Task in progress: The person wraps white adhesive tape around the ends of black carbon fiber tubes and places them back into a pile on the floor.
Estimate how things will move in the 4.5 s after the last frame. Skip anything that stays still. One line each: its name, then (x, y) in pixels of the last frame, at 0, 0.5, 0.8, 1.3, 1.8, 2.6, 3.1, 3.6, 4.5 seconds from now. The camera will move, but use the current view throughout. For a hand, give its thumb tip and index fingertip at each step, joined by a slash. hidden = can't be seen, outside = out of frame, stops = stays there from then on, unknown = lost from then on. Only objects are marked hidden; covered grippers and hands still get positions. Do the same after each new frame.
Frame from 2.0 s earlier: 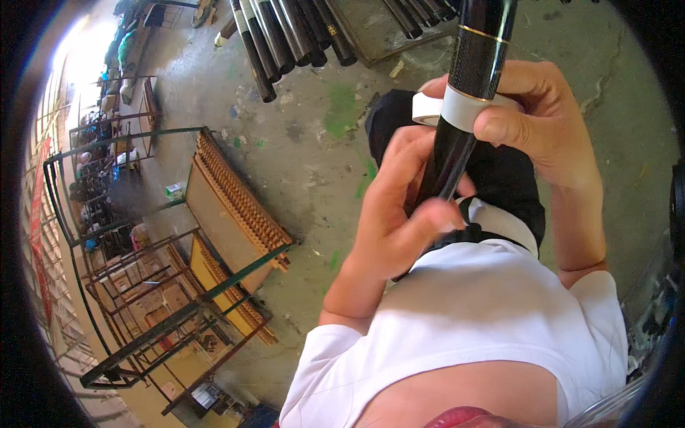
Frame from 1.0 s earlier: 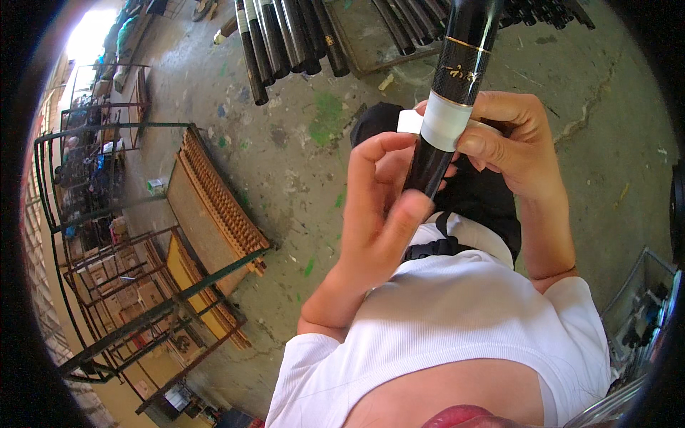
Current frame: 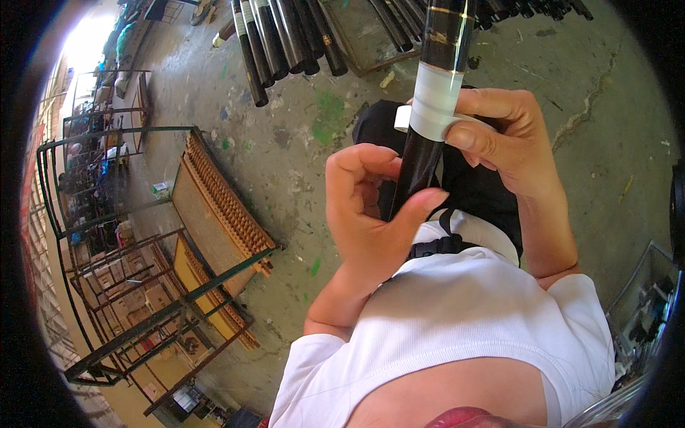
white tape roll: (433, 121) (432, 132) (436, 133) (445, 134) (446, 141) (457, 148) (464, 139) (453, 113) (460, 118)
black carbon fiber tube: (432, 107) (431, 123) (430, 126) (421, 120) (429, 125) (411, 132) (376, 129) (385, 119) (357, 59)
left hand: (438, 198)/(388, 144) (429, 189)/(390, 144) (416, 200)/(404, 151) (439, 196)/(382, 152) (419, 214)/(400, 163) (406, 213)/(385, 187) (428, 200)/(382, 167) (431, 193)/(386, 164) (360, 117)/(382, 82)
right hand: (450, 132)/(428, 103) (442, 148)/(422, 115) (442, 150)/(423, 113) (434, 153)/(420, 116) (442, 163)/(423, 129) (444, 170)/(420, 124) (449, 149)/(446, 145) (469, 104)/(430, 70) (485, 74)/(468, 126)

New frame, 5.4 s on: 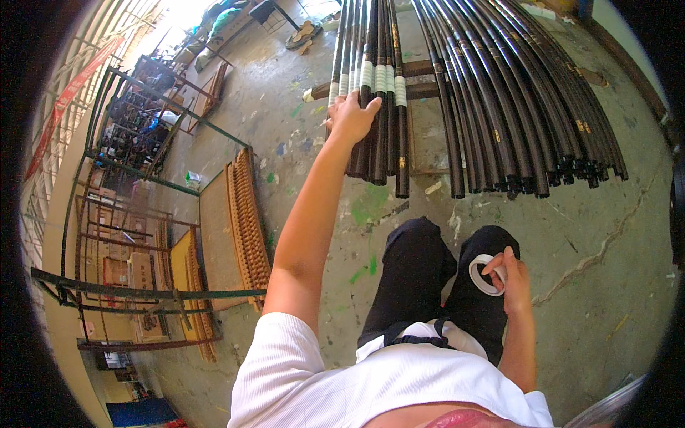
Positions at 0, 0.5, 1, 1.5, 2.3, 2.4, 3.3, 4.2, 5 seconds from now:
white tape roll: (487, 275) (478, 276) (488, 290) (490, 271) (471, 300) (477, 294) (487, 313) (492, 320) (501, 315)
black carbon fiber tube: (442, 86) (447, 92) (430, 80) (382, 153) (428, 234) (430, 235) (472, 246) (481, 254) (428, 259)
left hand: (378, 102)/(354, 92) (476, 120)/(457, 105) (448, 105)/(447, 120) (410, 178)/(391, 136) (430, 307)/(406, 242) (427, 302)/(398, 240) (445, 316)/(440, 283) (446, 323)/(445, 288) (414, 316)/(416, 286)
right hand: (510, 247)/(490, 272) (497, 247)/(477, 273) (507, 265)/(488, 287) (504, 286)/(504, 238) (470, 311)/(470, 308) (481, 311)/(483, 308) (458, 297)/(460, 304) (470, 304)/(469, 312) (502, 309)/(515, 316)

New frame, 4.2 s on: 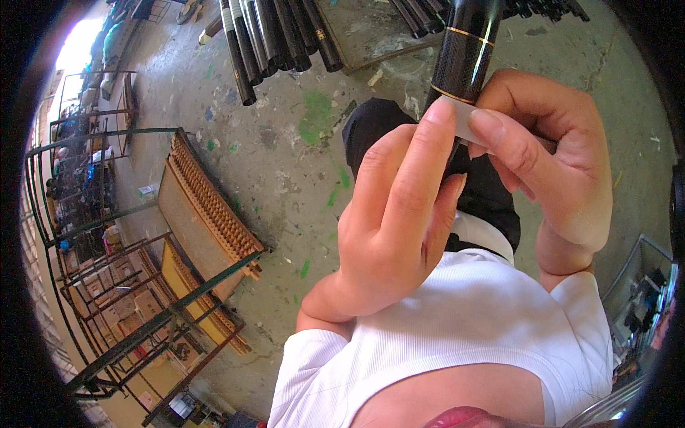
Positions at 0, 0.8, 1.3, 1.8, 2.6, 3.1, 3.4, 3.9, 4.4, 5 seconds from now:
white tape roll: (524, 141) (523, 147) (514, 149) (500, 142) (456, 154) (421, 126) (432, 127) (435, 130) (454, 129) (487, 116)
black carbon fiber tube: (456, 91) (389, 120) (395, 127) (389, 132) (411, 130) (421, 122) (423, 120) (439, 126) (454, 120) (449, 110)
left hand: (453, 181)/(431, 111) (403, 179)/(387, 143) (407, 195)/(399, 153) (391, 207)/(387, 140) (393, 189)/(395, 139) (423, 176)/(391, 131) (416, 176)/(399, 144) (437, 195)/(434, 165) (430, 216)/(428, 166) (445, 223)/(401, 152)
right hand: (481, 121)/(482, 145) (524, 132)/(539, 148) (512, 136)/(532, 152) (490, 135)/(513, 148) (436, 123)/(436, 128) (439, 130)/(419, 108) (441, 135)/(422, 108) (453, 142)/(430, 115) (468, 142)/(447, 111) (475, 124)/(458, 99)

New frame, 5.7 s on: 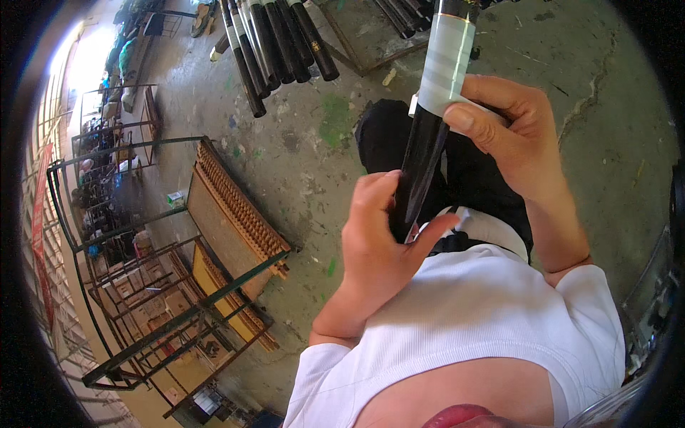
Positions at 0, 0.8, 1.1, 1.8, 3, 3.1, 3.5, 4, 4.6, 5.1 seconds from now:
white tape roll: (466, 107) (458, 106) (446, 122) (452, 137) (451, 115) (438, 116) (442, 121) (486, 133) (495, 125) (497, 131)
black carbon fiber tube: (433, 107) (430, 107) (435, 114) (406, 114) (386, 117) (401, 117) (375, 77) outside outside outside
left hand: (434, 212)/(393, 166) (434, 202)/(394, 153) (390, 211)/(421, 172) (437, 193)/(388, 145) (413, 193)/(376, 142) (423, 191)/(388, 140) (380, 146)/(389, 104) (327, 16)/(300, 10) outside outside
right hand: (451, 117)/(437, 108) (446, 120)/(428, 104) (447, 140)/(427, 126) (423, 144)/(413, 126) (444, 111)/(443, 119) (423, 120)/(422, 123) (439, 100)/(430, 112) (485, 110)/(478, 119) (494, 107)/(486, 111) (496, 110)/(487, 116)

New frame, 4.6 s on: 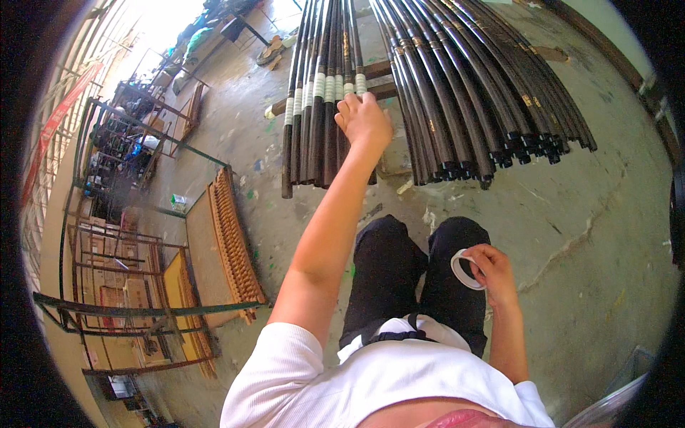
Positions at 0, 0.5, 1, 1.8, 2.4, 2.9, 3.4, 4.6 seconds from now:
white tape roll: (469, 269) (469, 274) (463, 282) (440, 283) (439, 271) (444, 287) (443, 285) (446, 292)
black carbon fiber tube: (401, 91) (398, 80) (390, 90) (389, 227) (381, 247) (413, 244) (412, 252) (416, 262)
left hand: (384, 110)/(369, 100) (453, 104)/(411, 111) (426, 109)/(408, 114) (423, 300)/(412, 253) (385, 289)/(361, 231) (405, 299)/(383, 264) (407, 302)/(390, 262) (408, 308)/(392, 261)
right hand: (473, 253)/(466, 255) (473, 257)/(465, 259) (468, 265)/(460, 267) (446, 315)/(460, 254) (445, 288)/(446, 287) (411, 272)/(421, 276) (416, 273)/(427, 282) (420, 282)/(429, 290)

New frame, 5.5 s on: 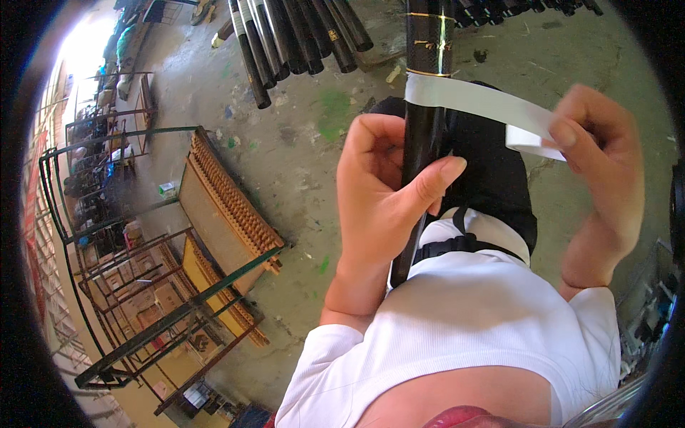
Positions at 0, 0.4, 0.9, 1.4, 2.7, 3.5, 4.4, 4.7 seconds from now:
white tape roll: (541, 141) (544, 134) (535, 131) (536, 135) (515, 131) (460, 116) (441, 126) (434, 126)
black carbon fiber tube: (426, 112) (430, 115) (421, 124) (420, 124) (443, 125) (468, 102) (470, 102) (457, 111)
left hand: (458, 160)/(419, 127) (432, 157)/(433, 134) (428, 183)/(419, 144) (438, 173)/(415, 130) (432, 187)/(422, 140) (466, 206)/(432, 138) (454, 186)/(425, 142) (456, 201)/(424, 144)
right hand: (543, 126)/(559, 146) (534, 118)/(554, 141) (519, 122)/(540, 140) (503, 124)/(530, 141) (479, 128)/(510, 138) (477, 119)/(458, 95) (475, 140)/(455, 110) (475, 147)/(452, 116)

